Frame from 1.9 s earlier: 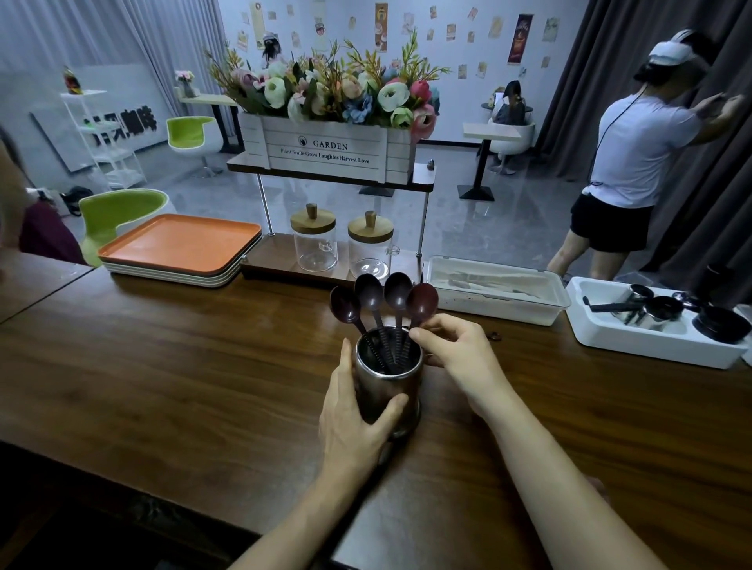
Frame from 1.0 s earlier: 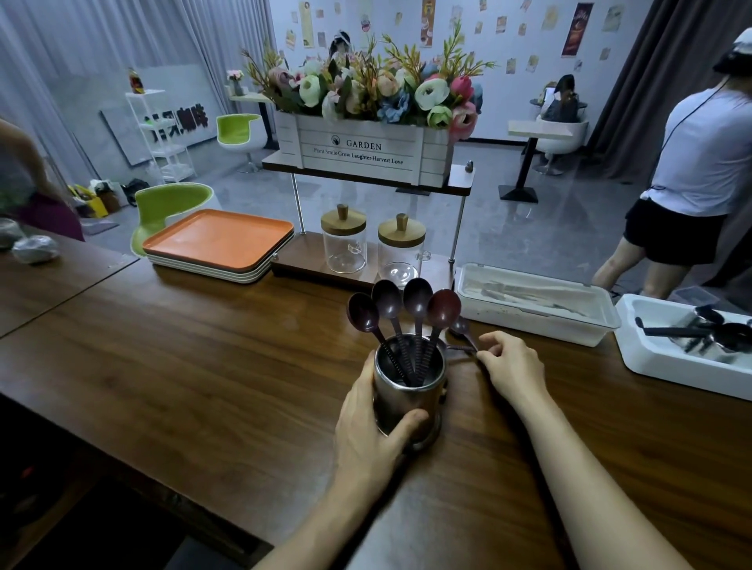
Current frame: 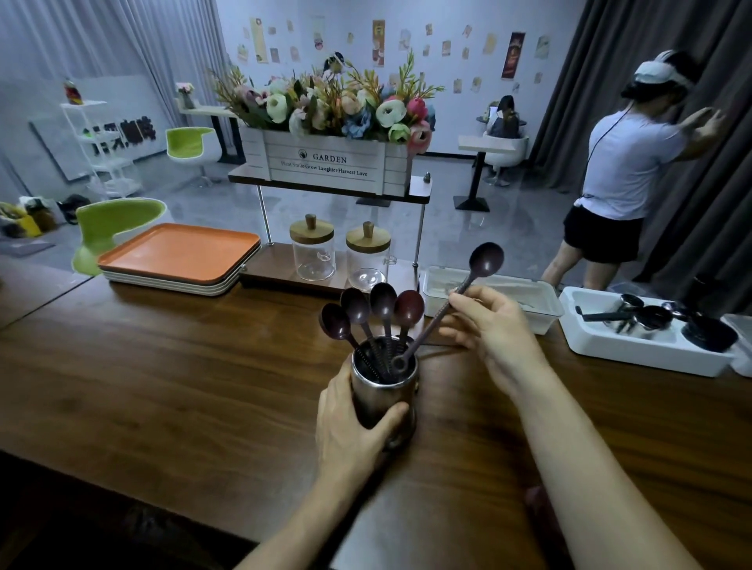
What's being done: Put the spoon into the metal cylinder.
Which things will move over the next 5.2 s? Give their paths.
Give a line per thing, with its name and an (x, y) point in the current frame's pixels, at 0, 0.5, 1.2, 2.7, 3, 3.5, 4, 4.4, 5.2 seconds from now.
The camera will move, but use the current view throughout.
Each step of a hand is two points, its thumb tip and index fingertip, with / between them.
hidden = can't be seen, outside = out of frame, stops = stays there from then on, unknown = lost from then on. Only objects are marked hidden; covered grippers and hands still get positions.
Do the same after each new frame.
long purple plastic spoon: (448, 307) (424, 324) (412, 340) (399, 332) stops
long purple plastic spoon: hidden hidden hidden (435, 349) (453, 354) (445, 316) (415, 327) (403, 345) (404, 352)
left hand: (402, 406)/(355, 356) (404, 404)/(355, 355) (395, 398)/(348, 346) (390, 390)/(336, 344) (383, 391)/(334, 344) (394, 400)/(345, 352) stops
right hand: (450, 296)/(448, 297) (430, 312)/(419, 321) (412, 340)/(414, 348) (432, 350)/(435, 352) (442, 328)/(442, 334) (462, 286)/(452, 294) (423, 314)/(423, 329) (405, 340)/(411, 355) (405, 348)/(411, 350)

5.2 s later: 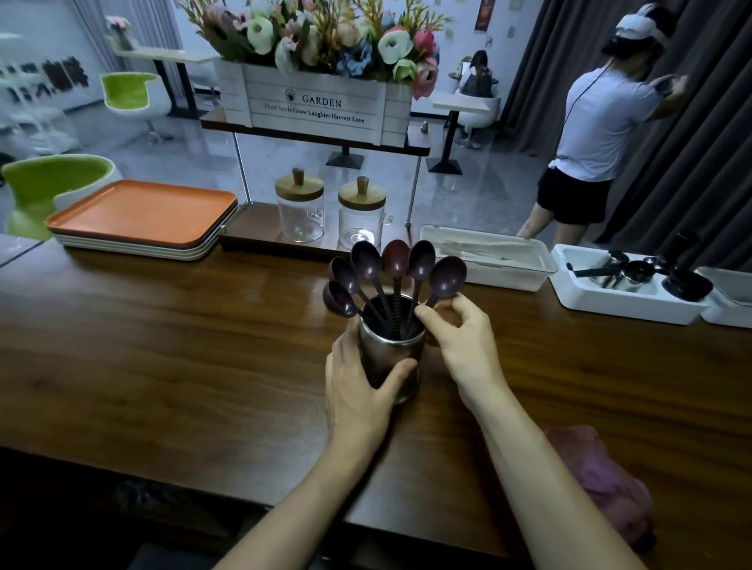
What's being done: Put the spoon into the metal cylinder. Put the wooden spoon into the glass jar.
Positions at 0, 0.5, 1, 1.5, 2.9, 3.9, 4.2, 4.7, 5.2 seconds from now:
metal cylinder holder: (391, 351) (392, 351) (372, 352) (262, 263) (243, 191) (251, 198) stops
left hand: (411, 359)/(357, 313) (408, 357)/(357, 304) (370, 349)/(338, 303) (239, 240)/(224, 210) (228, 177)/(220, 145) (227, 231)/(213, 206) (288, 284)/(283, 260) (360, 228)/(330, 205) (376, 205)/(355, 188)
right hand: (418, 307)/(423, 308) (424, 315)/(418, 302) (395, 347)/(393, 311) (273, 256)/(277, 221) (228, 177)/(253, 158) (264, 232)/(279, 211) (332, 273)/(330, 261) (393, 229)/(400, 215) (373, 208)/(376, 193)

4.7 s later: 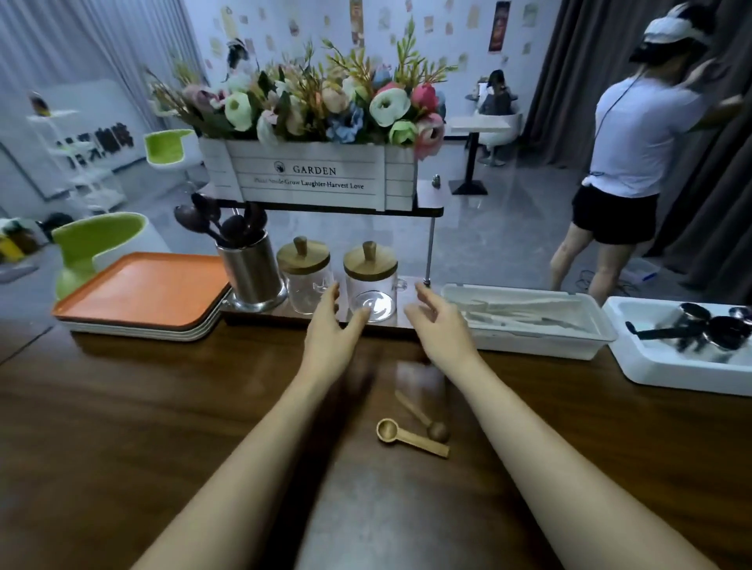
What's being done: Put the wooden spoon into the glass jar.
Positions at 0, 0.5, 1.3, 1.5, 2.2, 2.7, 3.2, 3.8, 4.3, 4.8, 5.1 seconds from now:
clear glass jar: (371, 294) (376, 296) (544, 429) (546, 434) (540, 434) (540, 434) (540, 432) (494, 454) (410, 444) (421, 442) (452, 442)
round wooden lid with knob: (370, 261) (373, 260) (574, 396) (586, 406) (581, 404) (592, 409) (648, 393) (598, 421) (616, 427) stops
small dark wooden spoon: (423, 417) (423, 417) (423, 417) (423, 417) (423, 417) (423, 417) (423, 417) (423, 417) (441, 410) (457, 402) (496, 412)
left hand: (368, 305)/(335, 278) (385, 278)/(362, 256) (586, 435)/(523, 380) (595, 445)/(517, 386) (594, 434)/(503, 368) (600, 439)/(500, 368) (602, 455)/(518, 383) (541, 485)/(475, 412) (452, 474)/(384, 408) (461, 471)/(400, 404) (497, 470)/(432, 399)
right hand: (406, 304)/(415, 283) (383, 279)/(386, 260) (587, 423)/(574, 379) (594, 438)/(581, 389) (554, 391)/(550, 368) (560, 389)/(550, 379) (611, 370)/(602, 357) (552, 391)/(554, 365) (413, 417)/(419, 410) (461, 410)/(460, 394) (509, 420)/(492, 385)

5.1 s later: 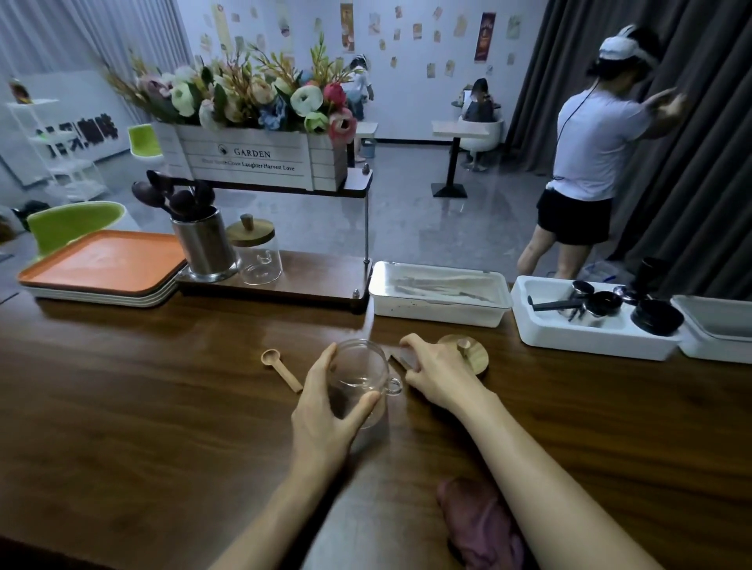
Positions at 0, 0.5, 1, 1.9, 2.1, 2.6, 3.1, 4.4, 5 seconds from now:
clear glass jar: (358, 383) (375, 386) (398, 381) (399, 380) (400, 379) (401, 380) (397, 391) (403, 393) (339, 338)
round wooden lid with knob: (464, 354) (464, 354) (464, 354) (451, 356) (456, 356) (458, 354) (397, 349) (405, 356) (335, 299)
small dark wooden spoon: (404, 364) (427, 363) (425, 340) (328, 266) stops
left hand: (377, 394)/(337, 343) (396, 398)/(355, 344) (419, 398)/(383, 339) (416, 397)/(379, 337) (417, 396)/(381, 335) (418, 395)/(383, 334) (418, 397)/(389, 340) (404, 370)/(385, 329) (337, 327)/(319, 288)
right hand: (411, 368)/(401, 342) (435, 365)/(416, 334) (440, 327)/(439, 306) (455, 347)/(447, 341) (468, 347)/(472, 335) (458, 344)/(458, 335) (400, 346)/(395, 330) (407, 384)/(424, 338) (347, 324)/(352, 301)

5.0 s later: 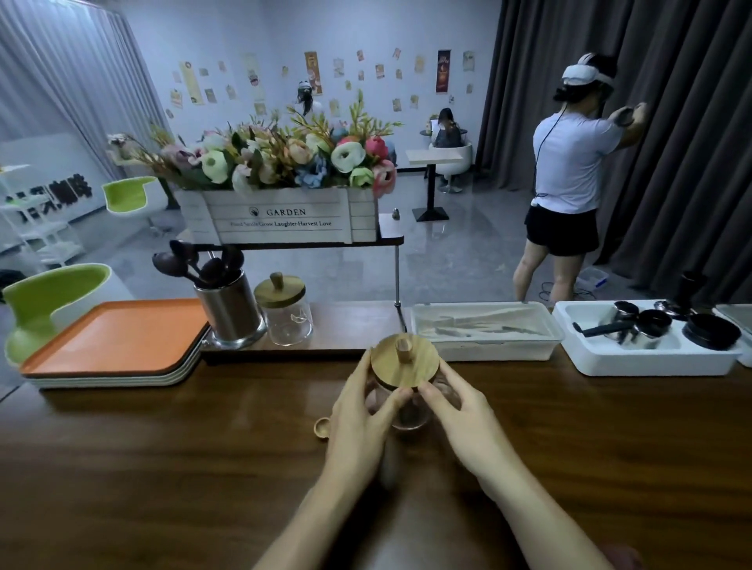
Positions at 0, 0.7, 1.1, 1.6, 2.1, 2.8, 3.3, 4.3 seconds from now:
clear glass jar: (405, 400) (364, 314) stops
round wooden lid with knob: (404, 360) (361, 281) stops
clear glass jar: (287, 319) (287, 319) (287, 319) (287, 319) (295, 337) (459, 452) (452, 451) (445, 444)
round wooden lid with knob: (280, 290) (280, 290) (280, 290) (280, 290) (288, 303) (460, 410) (452, 409) (448, 404)
left hand: (412, 391)/(376, 346) (366, 297)/(342, 275) (362, 305)/(341, 280) (276, 319)/(251, 311) (284, 328)/(259, 305) (472, 456)/(433, 410) (487, 452)/(415, 386) (470, 447)/(406, 385)
right hand: (419, 386)/(417, 358) (371, 297)/(373, 282) (373, 299)/(381, 283) (304, 321)/(311, 300) (299, 311)/(297, 292) (473, 446)/(468, 385) (454, 417)/(453, 388) (455, 402)/(451, 381)

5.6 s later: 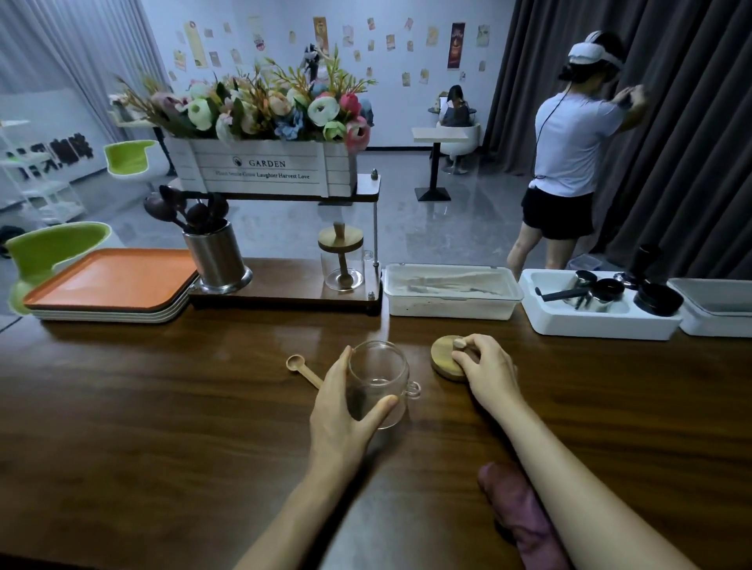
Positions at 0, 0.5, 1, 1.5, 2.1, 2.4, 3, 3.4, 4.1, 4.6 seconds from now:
clear glass jar: (378, 384) (314, 400) (300, 387) (360, 365) (376, 362) (382, 362) (386, 360) (388, 359) (390, 359) (379, 366)
round wooden lid with knob: (455, 356) (460, 356) (460, 356) (460, 356) (460, 356) (460, 356) (460, 356) (455, 356) (411, 320) (391, 335)
small light wooden spoon: (307, 373) (307, 373) (324, 355) (402, 315) (393, 337) (388, 349) (382, 365) (389, 360) (389, 360) hidden
left hand: (394, 398)/(350, 345) (328, 420)/(289, 364) (313, 413)/(277, 356) (378, 385)/(332, 326) (394, 379)/(352, 320) (398, 379)/(359, 321) (398, 376)/(364, 320) (404, 374)/(368, 320) (405, 371)/(363, 318) (400, 372)/(359, 314)
right hand: (456, 351)/(459, 349) (335, 364)/(337, 354) (337, 360)/(338, 363) (420, 319)/(414, 313) (403, 319)/(404, 310) (401, 326)/(401, 322) (391, 345)/(391, 352) (453, 340)/(457, 327) (411, 314)/(411, 302) (385, 331)/(389, 317)

